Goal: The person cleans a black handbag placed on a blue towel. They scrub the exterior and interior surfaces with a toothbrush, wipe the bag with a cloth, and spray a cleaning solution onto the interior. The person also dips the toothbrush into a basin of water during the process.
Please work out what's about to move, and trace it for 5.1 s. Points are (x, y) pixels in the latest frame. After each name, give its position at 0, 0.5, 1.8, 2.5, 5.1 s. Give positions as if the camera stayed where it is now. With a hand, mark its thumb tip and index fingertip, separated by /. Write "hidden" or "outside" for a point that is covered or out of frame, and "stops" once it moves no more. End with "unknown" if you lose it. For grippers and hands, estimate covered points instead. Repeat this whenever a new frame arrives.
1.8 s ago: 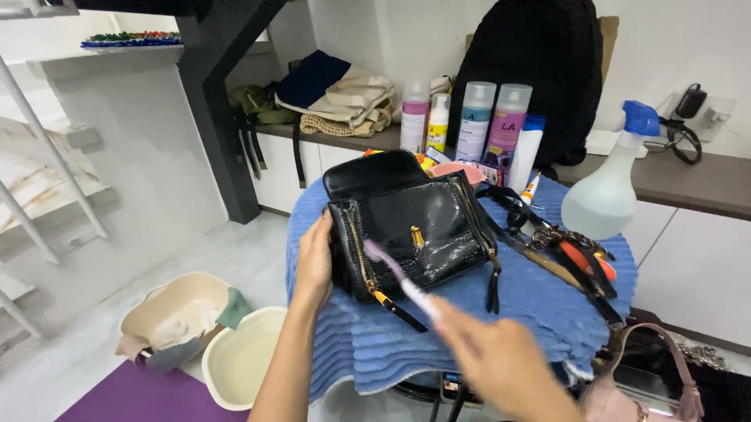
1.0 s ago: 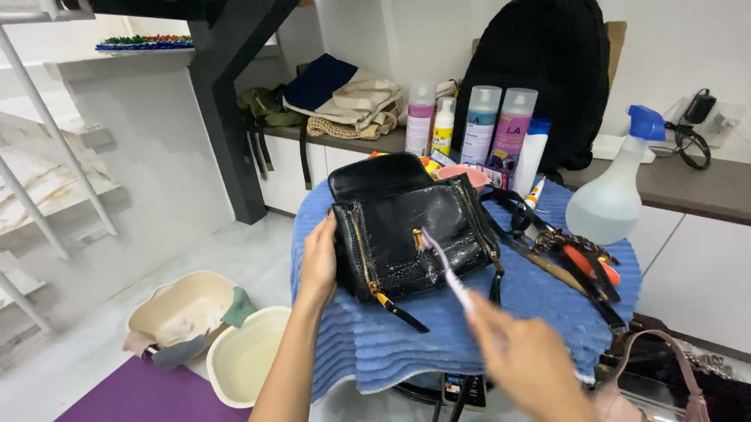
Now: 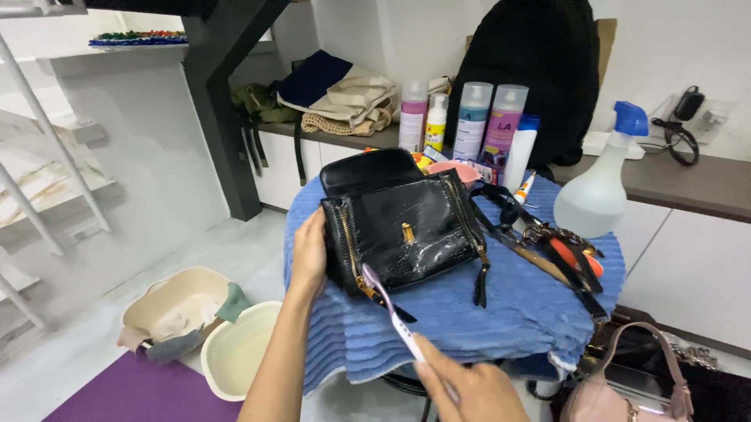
black handbag: (399, 229) (396, 224) (398, 225) (405, 231) (430, 220)
purple and white toothbrush: (394, 316) (495, 267) (433, 256) (539, 195) hidden
left hand: (323, 210)/(337, 202) (322, 205)/(341, 209) (323, 208)/(342, 210) (324, 208)/(342, 204) (214, 312)/(220, 308)
right hand: (422, 368)/(412, 334) (510, 311)/(509, 291) (451, 284)/(440, 264) (555, 216)/(558, 216) unknown

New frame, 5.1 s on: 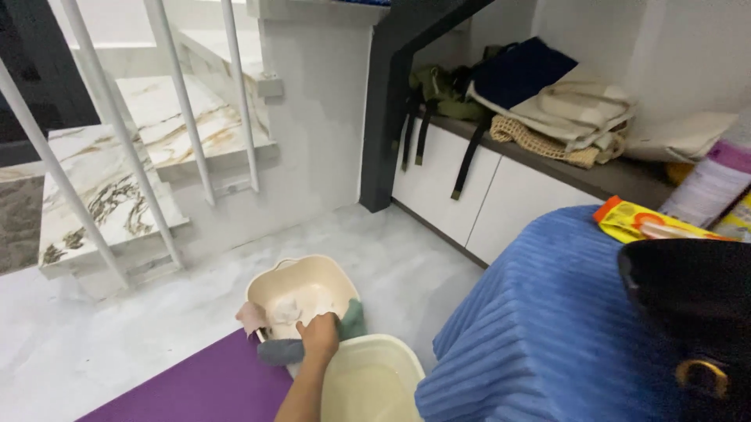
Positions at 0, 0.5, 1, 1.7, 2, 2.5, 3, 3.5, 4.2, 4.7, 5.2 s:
black handbag: (698, 328) (698, 328) (698, 328) (698, 328) (658, 364) (625, 350) (627, 349) (619, 352) (617, 344) (611, 330) (589, 310)
green cloth: (351, 319) (410, 341) hidden outside outside outside outside outside outside outside outside
left hand: (329, 330)/(336, 328) (439, 270)/(418, 299) unknown

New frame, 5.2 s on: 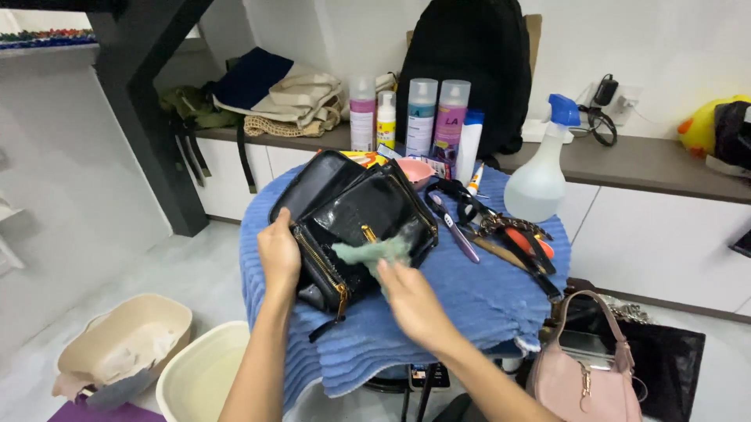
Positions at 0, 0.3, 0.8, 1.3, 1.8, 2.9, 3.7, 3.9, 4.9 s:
green cloth: (375, 252) (500, 197) (437, 242) (442, 241) (415, 234) (343, 222) (295, 230) (321, 275) (369, 300)
left hand: (285, 217)/(302, 233) (285, 217)/(303, 233) (289, 215)/(305, 226) (288, 219)/(305, 232) (291, 220)/(308, 234) (277, 219)/(300, 242) (239, 217)/(294, 241) (250, 217)/(299, 247) (253, 216)/(283, 255)
right hand: (383, 265)/(372, 291) (515, 203)/(502, 207) (421, 231)/(433, 228) (435, 216)/(433, 211) (396, 249)/(383, 212) (312, 250)/(294, 229) (282, 263)/(260, 256) (316, 291)/(299, 297) (372, 337)/(348, 325)

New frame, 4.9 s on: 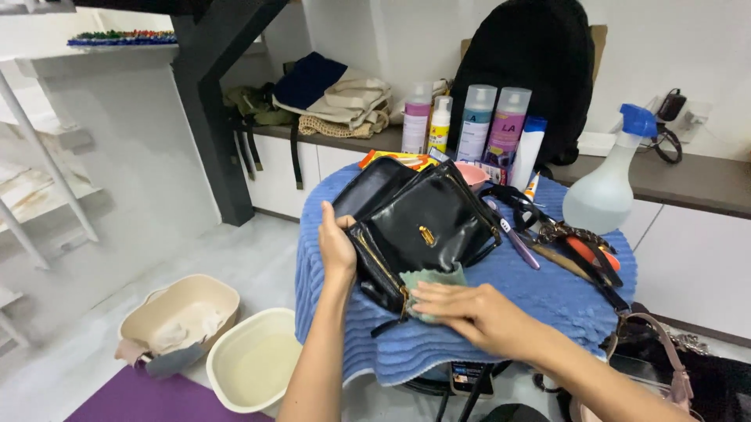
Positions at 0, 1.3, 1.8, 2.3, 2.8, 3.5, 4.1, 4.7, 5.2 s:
black handbag: (413, 230) (401, 228) (403, 229) (399, 230) (400, 228) (400, 230) (396, 229) (426, 237) (426, 237)
green cloth: (432, 287) (455, 238) (461, 268) (441, 229) (461, 213) (474, 249) (470, 255) (340, 227) (195, 303)
left hand: (323, 202)/(348, 240) (337, 202)/(351, 238) (340, 203)/(353, 236) (345, 208)/(352, 232) (344, 208)/(355, 231) (344, 209)/(343, 234) (343, 209)/(343, 232) (328, 232)/(322, 229) (189, 308)/(196, 301)
right hand: (433, 323)/(412, 308) (455, 227)/(438, 217) (463, 273)/(443, 263) (428, 249)/(410, 232) (457, 227)/(459, 216) (483, 245)/(471, 220) (471, 252)/(463, 226) (369, 228)/(361, 209) unknown

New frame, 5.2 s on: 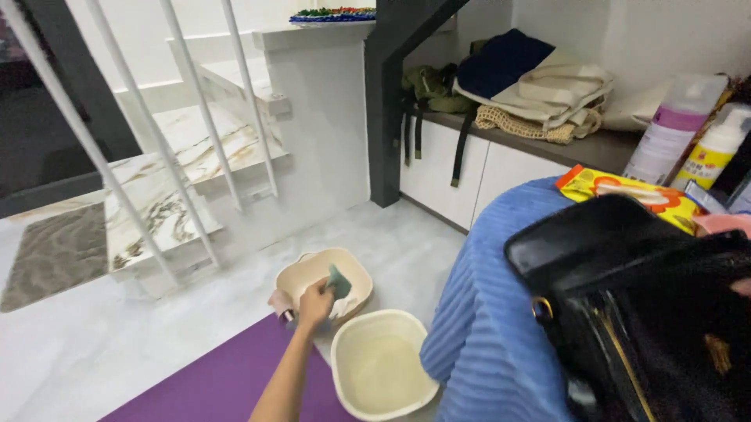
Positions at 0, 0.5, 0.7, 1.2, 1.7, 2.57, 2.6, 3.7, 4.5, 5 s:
black handbag: (645, 316) (678, 312) (669, 320) (678, 336) (709, 356) (622, 271) (620, 270) (685, 266) (749, 401) (740, 393)
green cloth: (337, 282) (372, 293) (374, 299) (380, 322) stops
small white jar with blue lid: hidden hidden hidden hidden hidden hidden hidden hidden (694, 273) (632, 228)
left hand: (331, 288)/(338, 281) (378, 302)/(369, 287) (411, 233)/(416, 227) outside/(736, 351) outside outside outside (741, 263)/outside (611, 301)/(649, 214) (649, 265)/(643, 200)

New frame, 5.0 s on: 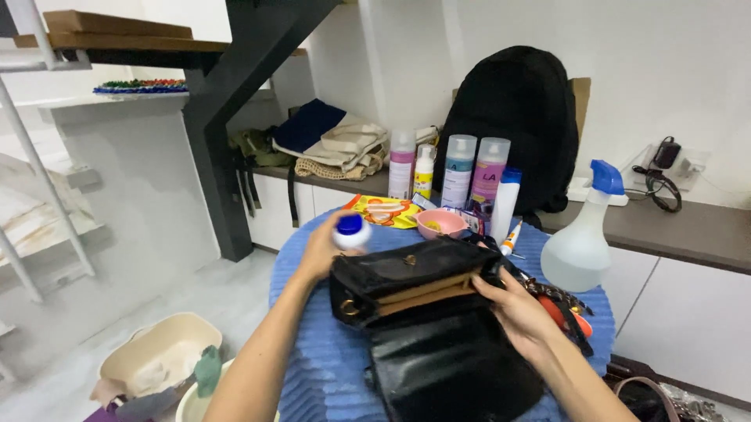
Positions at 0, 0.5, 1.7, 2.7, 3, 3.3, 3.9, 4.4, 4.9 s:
black handbag: (434, 319) (399, 298) (422, 292) stops
purple and white toothbrush: hidden hidden hidden (493, 302) (493, 302) (493, 302) (493, 302) (493, 302) (484, 284)
small white jar with blue lid: (351, 233) (335, 237) (330, 242) stops
spray bottle with blue trigger: (578, 246) (578, 246) (578, 246) (607, 243) (592, 370) (633, 372) (608, 242) (604, 227) (604, 227)
left hand: (366, 255)/(357, 215) (344, 258)/(338, 212) (388, 279)/(376, 255) (381, 281)/(371, 249) (381, 283)/(370, 251) (381, 283)/(371, 251) stops
right hand: (474, 279)/(472, 255) (432, 243)/(446, 234) (445, 272)/(473, 228) (544, 179)/(539, 180) (463, 303)/(466, 306) (491, 294)/(527, 319) (587, 169)/(596, 179) (546, 233)/(555, 219) (492, 283)/(501, 276)

